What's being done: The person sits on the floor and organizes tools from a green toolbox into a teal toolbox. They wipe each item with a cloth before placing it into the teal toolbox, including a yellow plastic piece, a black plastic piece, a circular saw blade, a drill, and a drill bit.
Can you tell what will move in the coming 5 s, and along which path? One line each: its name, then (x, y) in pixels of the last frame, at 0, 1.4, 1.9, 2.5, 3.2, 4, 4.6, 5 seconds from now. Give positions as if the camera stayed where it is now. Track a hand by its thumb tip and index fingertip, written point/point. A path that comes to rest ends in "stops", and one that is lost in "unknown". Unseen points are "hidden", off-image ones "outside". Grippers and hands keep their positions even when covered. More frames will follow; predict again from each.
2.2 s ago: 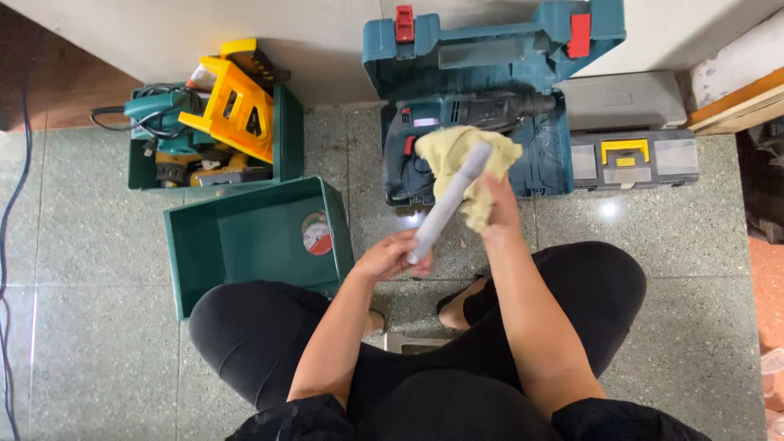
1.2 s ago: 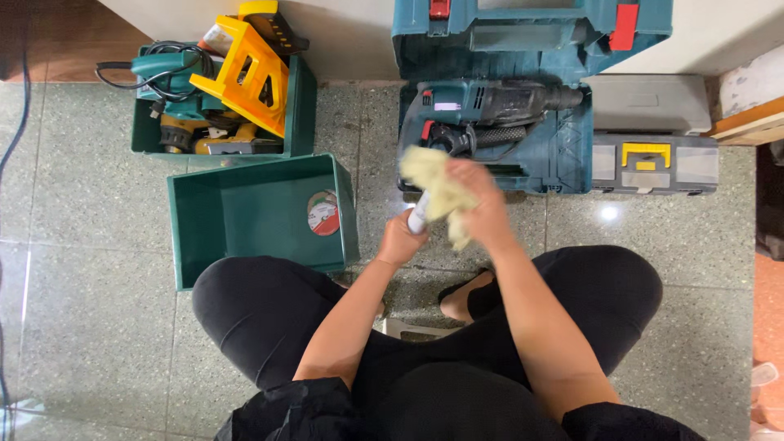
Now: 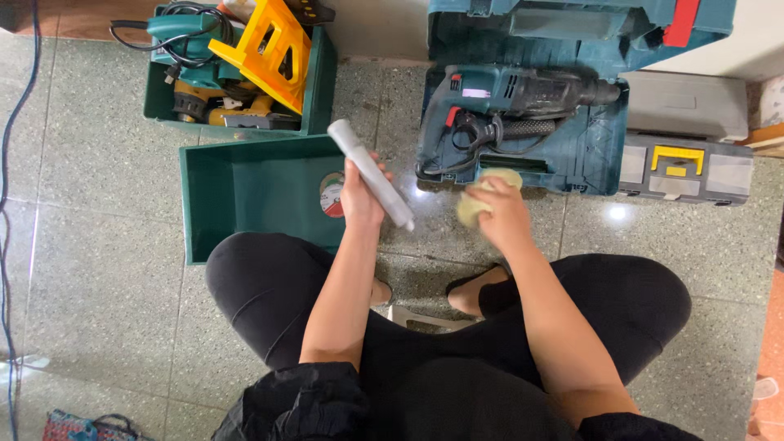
pale yellow cloth: (483, 198) (418, 194) (442, 202) (439, 200) (457, 213) (532, 145) (519, 125) (503, 140)
translucent white plastic tube: (371, 175) (394, 161) (332, 197) (345, 198) hidden hidden hidden hidden
black drill side handle: (502, 130) (502, 130) (502, 130) (502, 130) (493, 125) (473, 156) (462, 176) (456, 183)
left hand: (347, 160)/(362, 147) (383, 173)/(405, 173) (331, 172)/(304, 160) (335, 177)/(332, 179) (467, 151)/(456, 142) (437, 153)/(441, 161) (426, 194)/(410, 203) (424, 194)/(408, 206)
right hand: (472, 217)/(453, 198) (429, 230)/(401, 209) (460, 219)/(433, 200) (457, 217)/(435, 195) (465, 229)/(449, 208) (521, 179)/(526, 143) (500, 165)/(493, 147) (490, 173)/(475, 156)

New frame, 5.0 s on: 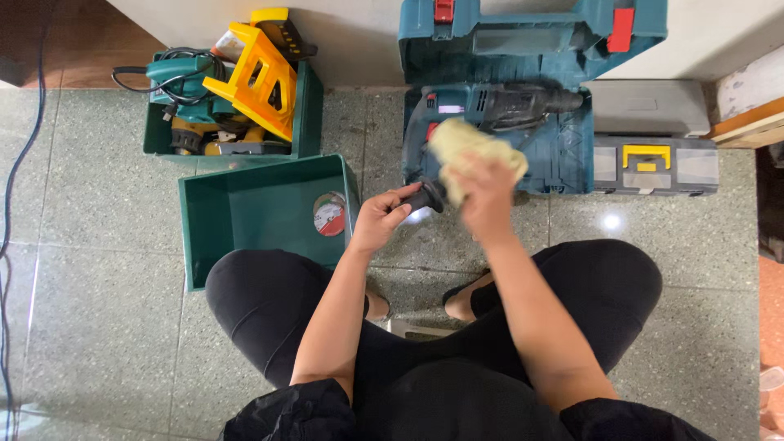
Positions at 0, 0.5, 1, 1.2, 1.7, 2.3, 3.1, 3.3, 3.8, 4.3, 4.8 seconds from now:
pale yellow cloth: (473, 152) (530, 147) (454, 206) (421, 198) (424, 196) (458, 179) (466, 173) (462, 173) (496, 164) (469, 177) (433, 196)
black drill side handle: (434, 194) (446, 187) (418, 163) (437, 144) (409, 153) (446, 170) (450, 196) (448, 223) (450, 201) (432, 197) (407, 196)
left hand: (407, 208)/(393, 220) (398, 203)/(395, 213) (377, 188)/(383, 200) (392, 192)/(396, 197) (381, 193)/(394, 184) (402, 196)/(410, 204) (422, 218)/(427, 206) (439, 223)/(439, 196) (429, 210)/(441, 210) (418, 210)/(430, 200) (408, 209)/(412, 192)
right hand: (465, 182)/(448, 168) (516, 163)/(520, 132) (467, 213)/(451, 190) (431, 218)/(424, 196) (436, 219)/(427, 199) (462, 191)/(462, 158) (477, 178)/(473, 155) (453, 191)/(479, 163) (477, 176)/(495, 159) (458, 202)/(470, 175) (442, 236)/(425, 216)

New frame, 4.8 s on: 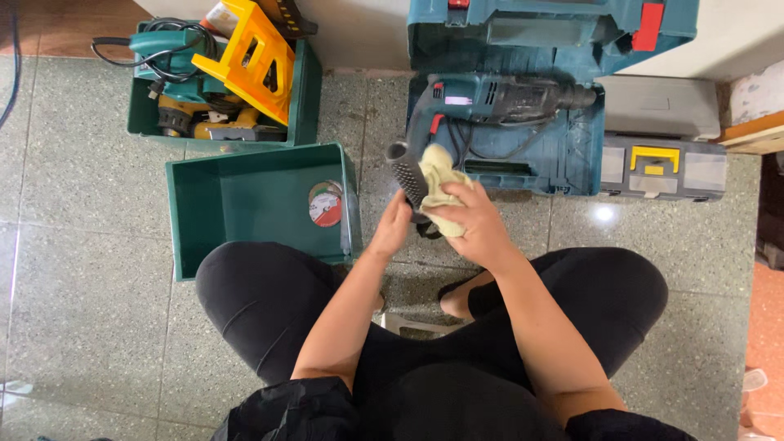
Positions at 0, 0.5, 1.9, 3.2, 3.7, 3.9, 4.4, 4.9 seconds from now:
pale yellow cloth: (441, 189) (448, 198) (437, 209) (432, 194) (434, 195) (436, 195) (457, 205) (467, 196)
black drill side handle: (413, 186) (420, 193) (401, 178) (292, 193) (333, 206) (324, 202) stops
left hand: (413, 200)/(416, 181) (407, 195)/(416, 187) (376, 178)/(396, 168) (295, 186)/(306, 184) (334, 216)/(321, 208) (339, 209)/(309, 205) (386, 145)/(376, 130) (420, 144)/(409, 126)
right hand: (448, 231)/(432, 209) (457, 230)/(445, 208) (444, 234)/(431, 213) (447, 211)/(429, 181) (446, 215)/(430, 188) (447, 215)/(431, 186) (466, 221)/(453, 197) (473, 216)/(462, 190)

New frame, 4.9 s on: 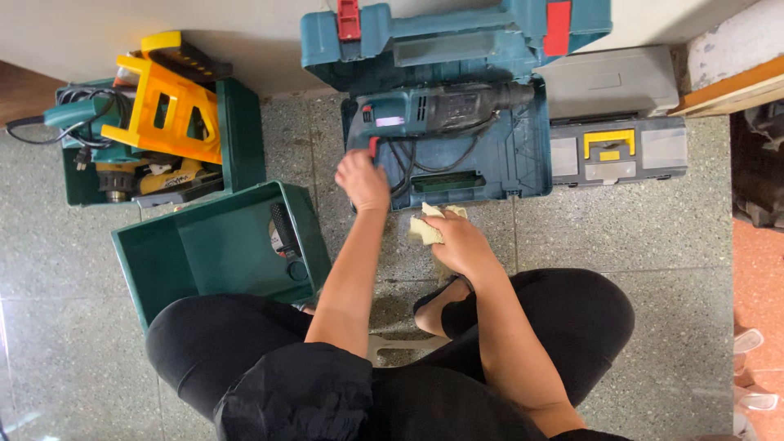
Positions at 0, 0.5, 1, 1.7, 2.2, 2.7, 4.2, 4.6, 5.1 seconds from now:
pale yellow cloth: (430, 224) (432, 223) (434, 221) (464, 197) (477, 178) (481, 184) (430, 205) (504, 216) (390, 259)
teal and black corded hammer drill: (429, 113) (434, 110) (438, 117) (409, 163) (401, 196) (411, 194) (430, 241) (425, 217) (416, 211)
left hand: (382, 168)/(368, 153) (370, 173)/(340, 154) (381, 170)/(367, 162) (368, 221)/(341, 202) (381, 248)/(356, 225) (375, 251)/(355, 229) (405, 272)/(400, 239) (409, 264)/(392, 233) (345, 249)/(385, 222)
right hand: (439, 244)/(425, 219) (441, 243)/(425, 215) (443, 243)/(429, 216) (462, 215)/(472, 177) (480, 178)/(491, 149) (498, 168)/(518, 139) (449, 248)/(422, 219) (519, 242)/(524, 205) (389, 304)/(376, 294)

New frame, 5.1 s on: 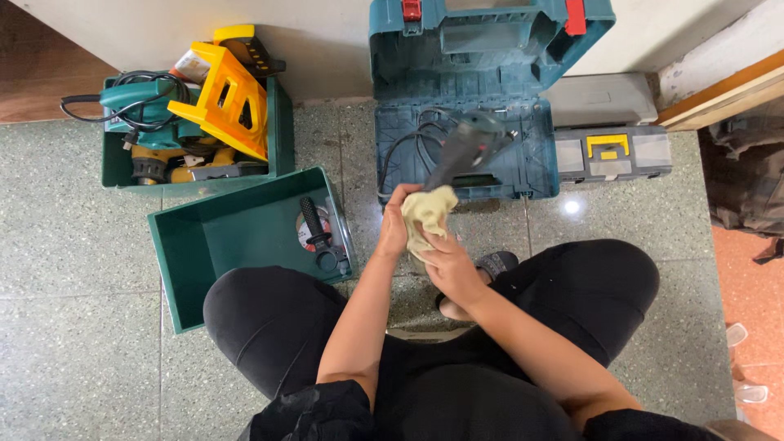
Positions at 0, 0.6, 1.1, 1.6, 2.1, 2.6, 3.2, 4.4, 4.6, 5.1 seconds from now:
pale yellow cloth: (428, 217) (459, 148) (498, 130) (474, 136) (471, 133) (498, 122) (473, 144) (439, 160) (481, 168) (424, 210)
teal and black corded hammer drill: (468, 147) (431, 151) (448, 149) (437, 168) (435, 182) (441, 180) (437, 190) (416, 169) (426, 159) (424, 153)
left hand: (388, 205)/(420, 189) (414, 202)/(400, 195) (418, 220)/(401, 200) (402, 226)/(394, 195) (391, 229)/(388, 206) (389, 228)/(392, 206) (394, 229)/(398, 206) (413, 225)/(411, 211) (409, 219)/(410, 206) (395, 205)/(400, 207)
right hand: (426, 259)/(415, 248) (456, 172)/(455, 150) (499, 149)/(498, 127) (483, 154)/(480, 145) (480, 151)/(468, 143) (495, 153)/(483, 132) (474, 175)/(460, 151) (437, 192)/(427, 188) (480, 180)/(482, 157) (430, 225)/(420, 213)

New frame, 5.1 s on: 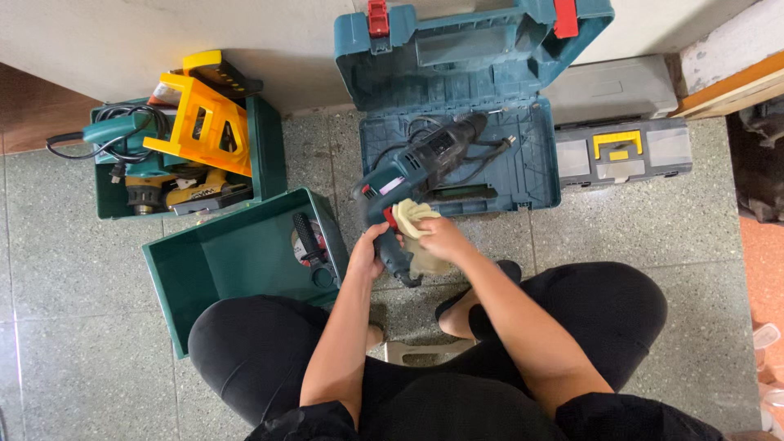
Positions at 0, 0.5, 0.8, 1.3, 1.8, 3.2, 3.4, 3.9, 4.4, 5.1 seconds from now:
pale yellow cloth: (416, 228) (440, 205) (455, 213) (441, 190) (448, 246) (425, 168) (435, 182) (411, 152) (428, 211) (413, 204)
teal and black corded hammer drill: (414, 168) (422, 172) (454, 183) (473, 186) (428, 198) (396, 227) (394, 218) (406, 232) (419, 226) (430, 209)
left hand: (385, 225)/(391, 225) (411, 242)/(411, 234) (430, 263)/(421, 231) (416, 294)/(410, 234) (429, 275)/(384, 201) (406, 261)/(372, 218) (405, 260)/(368, 217) (415, 263)/(385, 217) (417, 266)/(390, 219) (429, 260)/(398, 219)
right hand: (423, 243)/(413, 230) (454, 196)/(443, 192) (478, 186)/(457, 179) (513, 186)/(472, 164) (433, 227)/(431, 196) (408, 218)/(404, 194) (410, 224)/(411, 198) (403, 213)/(402, 197) (452, 187)/(439, 186) (387, 228)/(391, 223)

